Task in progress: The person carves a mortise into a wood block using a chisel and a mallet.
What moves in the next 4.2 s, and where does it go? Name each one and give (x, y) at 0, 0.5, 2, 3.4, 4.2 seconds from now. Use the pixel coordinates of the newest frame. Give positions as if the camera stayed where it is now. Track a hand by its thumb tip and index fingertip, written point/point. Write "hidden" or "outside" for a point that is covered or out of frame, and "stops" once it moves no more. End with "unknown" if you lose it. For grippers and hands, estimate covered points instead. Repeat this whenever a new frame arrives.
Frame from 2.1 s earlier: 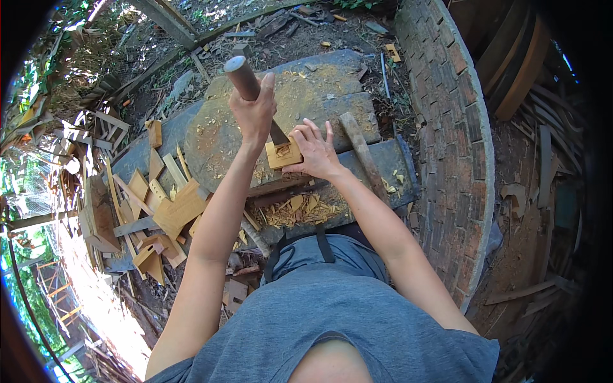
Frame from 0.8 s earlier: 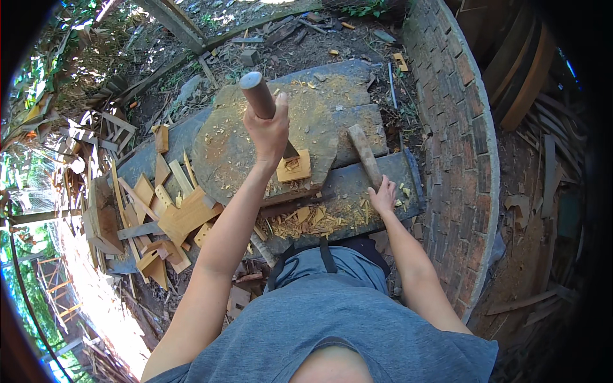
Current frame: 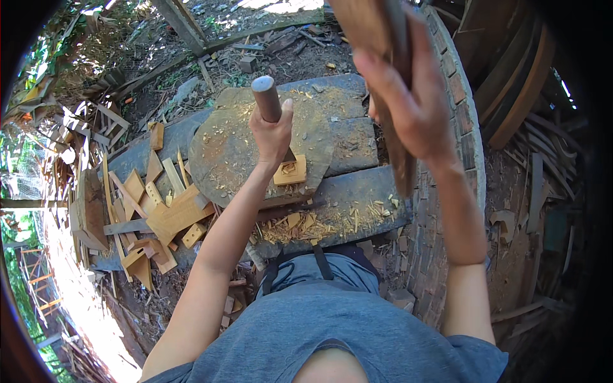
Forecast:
long chisel with wooden handle: (277, 128) (280, 130) (288, 128) (261, 122) (241, 124)
wooden club mallet: (388, 72) (431, 97) (372, 188) (354, 180) (354, 180)
left hand: (289, 102)/(282, 111) (292, 106)/(285, 112) (304, 106)/(298, 114) (256, 85)/(251, 95) (218, 88)/(221, 103)
right hand: (360, 64)/(368, 29) (315, 40)/(325, 5) (364, 194)/(379, 175) (277, 188)/(310, 147) (300, 180)/(286, 141)

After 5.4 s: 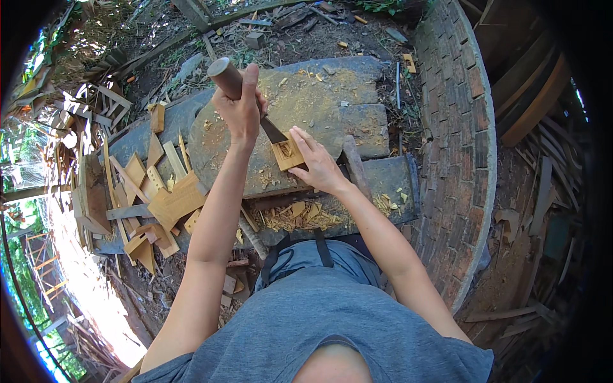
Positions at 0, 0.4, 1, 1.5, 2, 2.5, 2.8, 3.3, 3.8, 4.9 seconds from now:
long chisel with wooden handle: (253, 109) (251, 111) (252, 113) (252, 112) (250, 111) (251, 111) (251, 111) (261, 111) (260, 108) (267, 107)
wooden club mallet: (358, 176) (358, 176) (358, 176) (358, 176) (358, 176) (358, 176) (358, 176) (358, 176) (363, 181) (289, 79)

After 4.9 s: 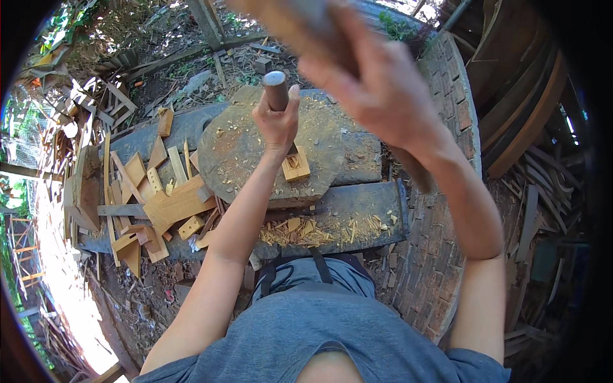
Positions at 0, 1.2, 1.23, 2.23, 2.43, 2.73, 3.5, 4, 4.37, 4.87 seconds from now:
long chisel with wooden handle: (284, 120) (292, 122) (290, 122) (271, 111) (270, 114) (251, 121) (270, 111) (269, 117) (281, 116) (281, 112)
wooden club mallet: (350, 72) (384, 142) (385, 150) (355, 195) stops
left hand: (296, 90)/(286, 96) (298, 99)/(290, 99) (299, 97)/(291, 98) (272, 75)/(266, 82) (269, 80)/(265, 86) (239, 88)/(238, 96) (278, 78)/(273, 87) (273, 82)/(268, 91) (291, 81)/(287, 90) (293, 77)/(287, 86)
right hand: (319, 80)/(327, 29) (365, 148)/(387, 110) (372, 154)/(396, 123) (283, 182)/(307, 150) (284, 181)/(308, 150) (288, 182)/(306, 146) (295, 176)/(302, 139) stops

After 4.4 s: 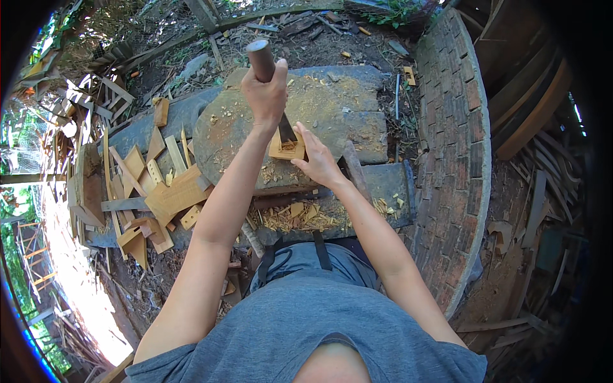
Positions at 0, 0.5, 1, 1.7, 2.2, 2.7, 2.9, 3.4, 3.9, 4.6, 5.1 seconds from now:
long chisel with wooden handle: (274, 100) (274, 95) (283, 94) (287, 97) (280, 99) (277, 97) (277, 97) (275, 97) (275, 97) (279, 98) (282, 100)
left hand: (282, 61)/(279, 71) (285, 56)/(279, 67) (297, 57)/(288, 68) (302, 65)/(295, 71) (292, 65)/(287, 73) (288, 60)/(282, 67) (288, 61)/(284, 69) (287, 61)/(283, 69) (286, 60)/(282, 69) (290, 64)/(285, 71) (301, 71)/(292, 76)

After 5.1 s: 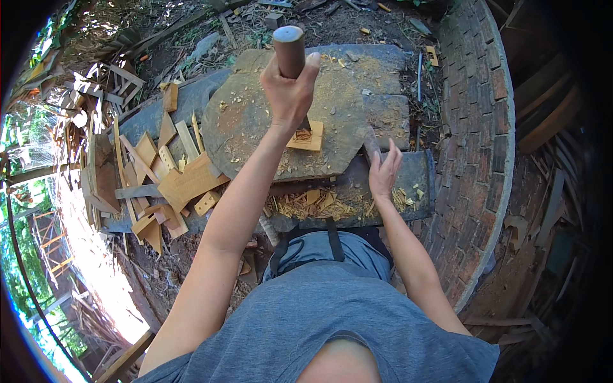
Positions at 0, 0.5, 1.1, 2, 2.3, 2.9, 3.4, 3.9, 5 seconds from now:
long chisel with wooden handle: (296, 88) (304, 94) (295, 95) (300, 95) (296, 88) (303, 102) (301, 93) (300, 89) (302, 78)
wooden club mallet: (377, 166) (381, 185) (377, 169) (357, 167) (410, 75) (343, 95) (358, 89) (388, 178) (381, 177)
left hand: (316, 56)/(307, 61) (326, 58)/(313, 65) (311, 65)/(301, 74) (317, 64)/(306, 70) (312, 62)/(303, 64) (321, 68)/(313, 65) (316, 69)/(308, 63) (316, 66)/(307, 67) (311, 42)/(305, 47)
right hand: (372, 155)/(389, 140) (372, 186)/(384, 173) (359, 151)/(377, 134) (333, 140)/(348, 120) (353, 10)/outside (329, 104)/(344, 56) (354, 105)/(373, 65) (378, 172)/(395, 164) (296, 149)/(318, 119)

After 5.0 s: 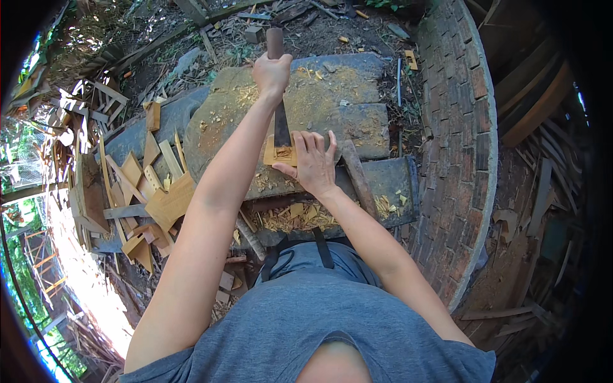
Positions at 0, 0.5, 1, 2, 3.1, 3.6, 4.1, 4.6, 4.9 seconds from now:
long chisel with wooden handle: (279, 94) (249, 117) (233, 128) (242, 114) (240, 113) (245, 114) (247, 117) (255, 122) (263, 125)
wooden club mallet: (358, 180) (358, 180) (358, 180) (358, 180) (358, 180) (358, 180) (362, 185) (368, 130) (306, 137)
left hand: (286, 57)/(280, 62) (248, 78)/(245, 90) (211, 86)/(213, 98) (232, 73)/(218, 78) (229, 69)/(218, 77) (239, 74)/(222, 82) (245, 79)/(227, 84) (259, 83)/(240, 92) (273, 89)/(250, 96)
right hand: (275, 165)/(296, 133) (274, 162)/(296, 127) (282, 168)/(298, 138) (282, 169)/(300, 140) (283, 168)/(300, 139) (323, 162)/(341, 141) (358, 201)/(371, 184) (360, 154)/(380, 106) (311, 148)/(310, 67)

